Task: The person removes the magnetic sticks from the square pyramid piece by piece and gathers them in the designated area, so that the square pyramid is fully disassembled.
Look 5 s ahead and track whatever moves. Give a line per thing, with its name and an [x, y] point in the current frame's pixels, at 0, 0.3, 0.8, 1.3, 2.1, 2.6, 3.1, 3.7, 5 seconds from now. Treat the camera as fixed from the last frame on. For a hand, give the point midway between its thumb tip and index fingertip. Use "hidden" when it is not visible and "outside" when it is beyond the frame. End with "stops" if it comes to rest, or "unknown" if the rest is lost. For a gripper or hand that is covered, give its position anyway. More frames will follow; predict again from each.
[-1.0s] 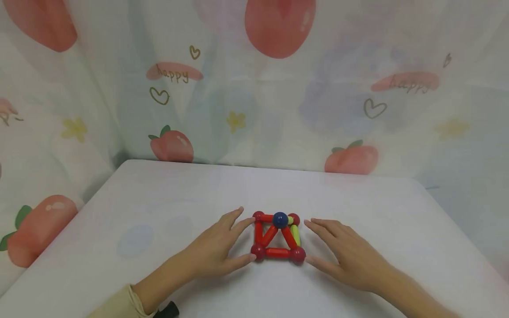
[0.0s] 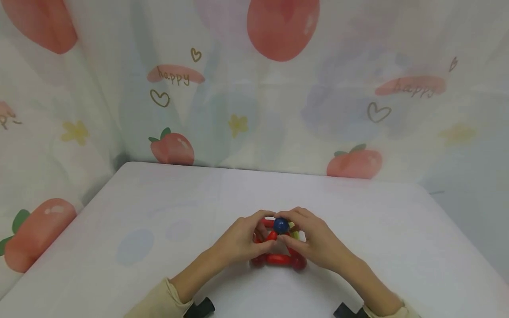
blue magnetic ball: [281, 226] [281, 225] [280, 224] [281, 224] [281, 222] [281, 223] [294, 215] [293, 216] [382, 203]
yellow-green magnetic stick: [291, 225] [291, 225] [291, 225] hidden hidden hidden [277, 226] stops
red magnetic ball-and-stick base frame: [278, 247] [278, 247] [278, 247] [278, 247] [278, 247] [278, 247] [272, 239] stops
right hand: [286, 228] [286, 229] [285, 227] [287, 224] [288, 223] [290, 221] [300, 218] [300, 218] [386, 202]

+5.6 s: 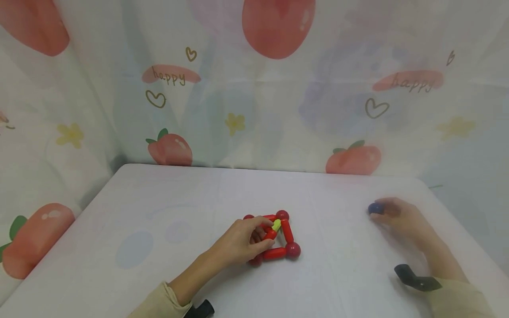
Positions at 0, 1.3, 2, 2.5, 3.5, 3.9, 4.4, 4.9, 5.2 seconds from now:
red magnetic stick: [270, 235] [267, 231] [260, 230] [253, 229] [242, 216] [215, 195] [198, 195] stops
red magnetic stick: hidden hidden [267, 219] [278, 217] stops
yellow-green magnetic stick: [276, 225] [274, 224] [289, 224] stops
red magnetic ball: [282, 216] [282, 216] [290, 214] [300, 213] stops
red magnetic ball-and-stick base frame: [272, 238] [272, 236] [275, 233] [284, 230] stops
left hand: [281, 236] [280, 232] [274, 225] [264, 229] [251, 218] [226, 197] [206, 196] stops
right hand: [381, 208] [306, 233] [303, 244] [313, 243] stops

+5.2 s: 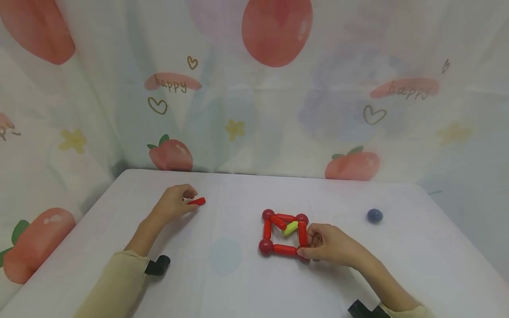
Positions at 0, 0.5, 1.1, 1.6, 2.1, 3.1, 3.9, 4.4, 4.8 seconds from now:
red magnetic stick: [278, 223] [278, 223] [276, 228] [261, 212] [247, 213] [242, 213] [216, 214] [195, 212] [195, 212]
left hand: [207, 201] [262, 219] [289, 234] [274, 215] [259, 216] [251, 217] [224, 217] [203, 215] [204, 215]
right hand: [311, 248] [309, 250] [310, 252] [304, 241] stops

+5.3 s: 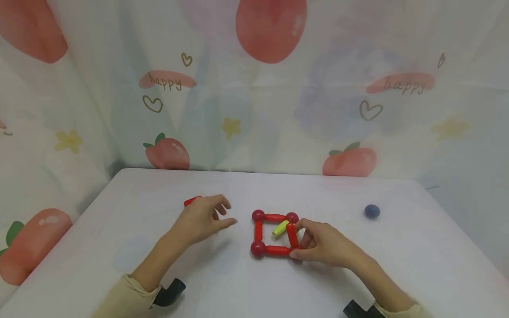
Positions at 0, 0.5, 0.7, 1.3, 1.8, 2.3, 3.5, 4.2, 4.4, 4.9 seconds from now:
red magnetic stick: [293, 236] [288, 234] [287, 236] [279, 245] [275, 247] [270, 241] [191, 222] [189, 221] stops
left hand: [241, 218] [285, 242] [290, 236] [289, 242] [283, 246] [273, 243] [199, 223] [200, 221] [226, 221] [280, 235]
right hand: [300, 244] [297, 239] [295, 241] [297, 260] [298, 261] [297, 262] [297, 260] [299, 256] [306, 232] [298, 224]

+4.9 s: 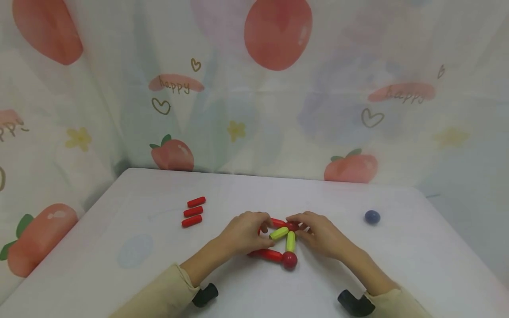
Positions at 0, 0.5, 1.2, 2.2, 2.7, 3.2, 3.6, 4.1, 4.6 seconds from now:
yellow-green magnetic stick: [279, 233] [275, 233] [274, 229] [216, 221] [197, 229] stops
yellow-green magnetic stick: [291, 241] [283, 251] [280, 252] [279, 252] stops
red magnetic ball: [292, 226] [291, 235] [289, 238] [288, 237] [288, 237] [288, 237] [288, 237] [291, 234] [289, 232]
left hand: [282, 236] [281, 236] [282, 231] [223, 223] [203, 231] [199, 234] [240, 234] [293, 249] [294, 239]
right hand: [300, 227] [297, 236] [295, 239] [295, 239] [295, 239] [295, 239] [295, 240] [298, 238] [296, 235]

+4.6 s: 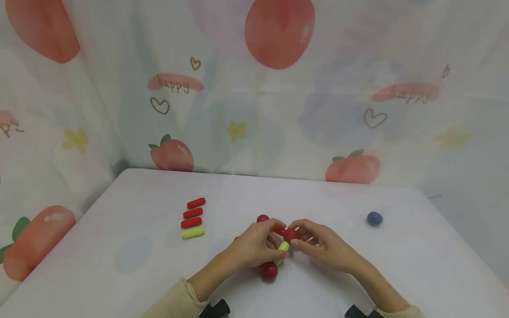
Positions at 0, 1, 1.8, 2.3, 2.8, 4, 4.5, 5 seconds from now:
yellow-green magnetic stick: [282, 251] [284, 247] [285, 244] [280, 246] [253, 224] [163, 213] [165, 216] [162, 220]
red magnetic ball: [290, 235] [293, 238] [295, 233] [302, 220] [326, 217] [378, 236] [385, 234] [385, 238]
red magnetic ball-and-stick base frame: [266, 244] [263, 257] stops
left hand: [296, 242] [295, 249] [296, 249] [291, 250] [265, 228] [174, 217] [176, 219] [177, 213]
right hand: [298, 237] [301, 237] [302, 233] [311, 217] [334, 217] [383, 237] [392, 232] [392, 230]

